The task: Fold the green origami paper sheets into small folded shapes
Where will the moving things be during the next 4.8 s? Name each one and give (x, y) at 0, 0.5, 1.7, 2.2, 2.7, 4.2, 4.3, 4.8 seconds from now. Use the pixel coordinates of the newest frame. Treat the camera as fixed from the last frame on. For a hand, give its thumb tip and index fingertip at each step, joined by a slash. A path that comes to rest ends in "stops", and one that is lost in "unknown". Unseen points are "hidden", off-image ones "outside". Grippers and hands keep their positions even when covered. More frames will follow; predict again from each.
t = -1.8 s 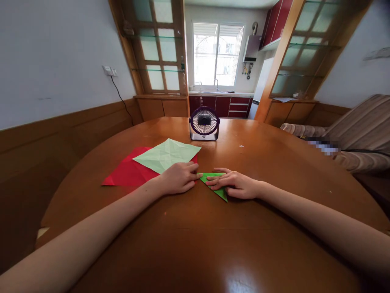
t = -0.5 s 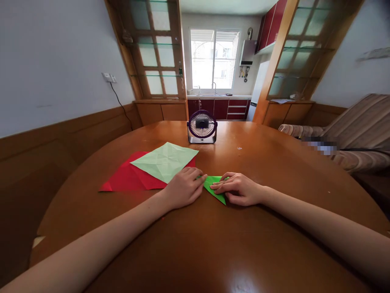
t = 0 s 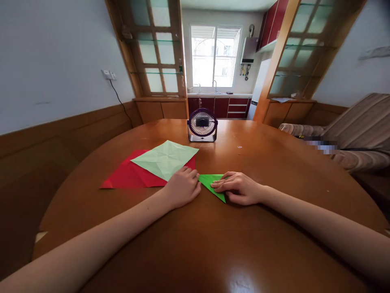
bright green folded origami paper: (213, 185) (212, 183) (219, 178) (219, 178) (220, 183) (222, 184) (222, 184) (217, 181)
left hand: (199, 183)/(199, 179) (198, 171)/(195, 169) (202, 180)/(201, 182) (206, 182)/(205, 184) (205, 190)/(214, 189) (209, 190)/(206, 191) stops
right hand: (229, 194)/(214, 196) (224, 193)/(215, 196) (230, 181)/(221, 174) (232, 181)/(222, 181) (233, 196)/(224, 190) (233, 180)/(227, 184) (234, 182)/(224, 183) (228, 191)/(220, 191)

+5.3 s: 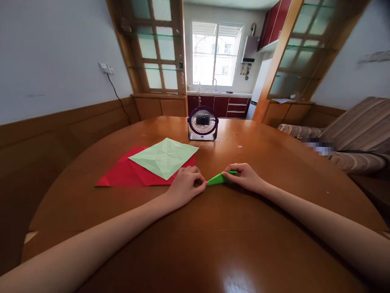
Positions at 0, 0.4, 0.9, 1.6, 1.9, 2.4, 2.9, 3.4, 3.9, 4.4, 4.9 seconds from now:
bright green folded origami paper: (219, 178) (219, 178) (218, 179) (213, 180) (213, 180) (212, 180) (212, 181) (211, 181) (212, 182) (213, 180) (216, 179)
left hand: (206, 183)/(204, 186) (206, 182)/(202, 186) (204, 183)/(201, 186) (204, 184)/(200, 188) (204, 187)/(199, 189) (201, 188)/(199, 189) (204, 186)/(199, 186) (202, 187)/(198, 187) (200, 190)/(196, 188) (202, 187)/(207, 190) (203, 189)/(203, 195)
right hand: (223, 174)/(224, 179) (219, 173)/(222, 174) (220, 173)/(218, 168) (219, 187)/(209, 184) (219, 186)/(209, 184) (219, 186)/(209, 184) (219, 186)/(209, 185) (219, 187)/(209, 185) (219, 186)/(209, 185) (220, 186)/(210, 184) (229, 188)/(217, 182)

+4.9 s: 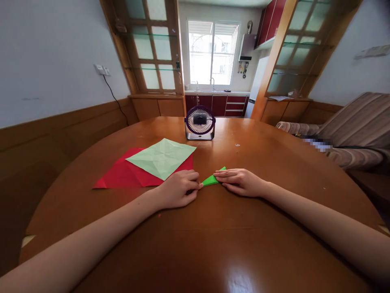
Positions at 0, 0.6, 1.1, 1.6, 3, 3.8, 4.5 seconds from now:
left hand: (199, 188)/(200, 194) (205, 193)/(213, 185) (206, 192)/(213, 186) (205, 190)/(209, 190) (196, 189)/(196, 196) (206, 185)/(206, 185) (210, 182)/(214, 181)
right hand: (226, 186)/(214, 181) (226, 182)/(217, 180) (227, 176)/(218, 175) (225, 189)/(212, 186) (233, 183)/(229, 188) (224, 184)/(217, 171) (221, 183)/(216, 178)

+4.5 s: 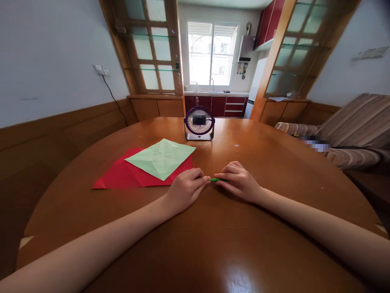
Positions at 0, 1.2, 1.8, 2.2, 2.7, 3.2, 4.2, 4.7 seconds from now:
bright green folded origami paper: (215, 180) (219, 182) (219, 180) (217, 180) (213, 175) (213, 170) (218, 181) (214, 176)
left hand: (208, 182)/(212, 181) (205, 177)/(202, 181) (211, 176)/(206, 183) (215, 177)/(208, 185) (216, 180)/(211, 184) (205, 165)/(202, 175) (206, 173)/(204, 156) (200, 172)/(204, 167)
right hand: (220, 183)/(214, 178) (221, 180)/(221, 182) (219, 176)/(221, 179) (217, 176)/(219, 179) (219, 173)/(219, 177) (220, 173)/(218, 172) (221, 168)/(218, 165) (222, 178)/(217, 167)

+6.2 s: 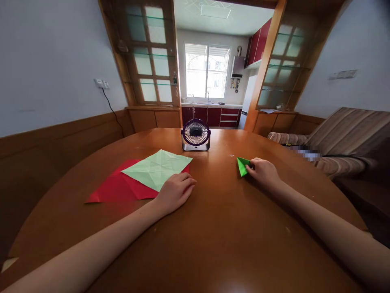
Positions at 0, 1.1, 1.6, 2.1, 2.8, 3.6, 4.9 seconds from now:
bright green folded origami paper: (244, 166) (253, 166) (253, 166) (253, 166) (253, 164) (258, 165) (258, 165)
pale green paper sheet: (159, 168) (159, 168) (159, 168) (159, 168) (158, 168) (158, 168) (186, 175)
left hand: (193, 185)/(196, 185) (189, 182)/(192, 182) (169, 167)/(171, 168) (170, 168)/(171, 169) (166, 166)/(167, 168) (167, 169)/(166, 166) (191, 197)/(190, 186)
right hand: (247, 166)/(251, 171) (256, 160)/(263, 162) (254, 159)/(259, 153) (256, 166)/(257, 156) (256, 162)/(251, 159) (243, 170)/(238, 169) (215, 181)/(208, 182)

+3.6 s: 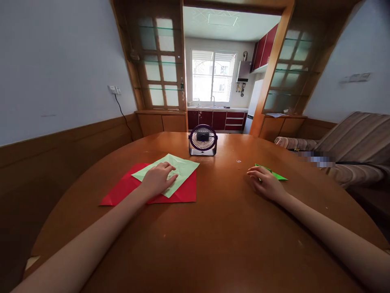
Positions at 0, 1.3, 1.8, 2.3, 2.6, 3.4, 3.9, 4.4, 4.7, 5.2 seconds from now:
pale green paper sheet: (168, 173) (194, 181) (203, 184) (211, 187) (211, 185) (212, 178) (211, 179) (214, 183) stops
left hand: (177, 174)/(175, 171) (200, 204)/(199, 193) (195, 200)/(203, 198) (188, 208)/(199, 193) (184, 199)/(196, 195) (192, 187)/(192, 191) (192, 184)/(190, 188) (198, 191)/(201, 183) (209, 191)/(207, 183) (213, 191)/(208, 178)
right hand: (251, 178)/(246, 176) (223, 188)/(216, 189) (225, 201)/(213, 191) (237, 193)/(226, 191) (235, 196)/(226, 193) (236, 184)/(239, 192) (233, 184)/(243, 190) (233, 187)/(231, 182) (223, 191)/(220, 191) (218, 191)/(216, 180)

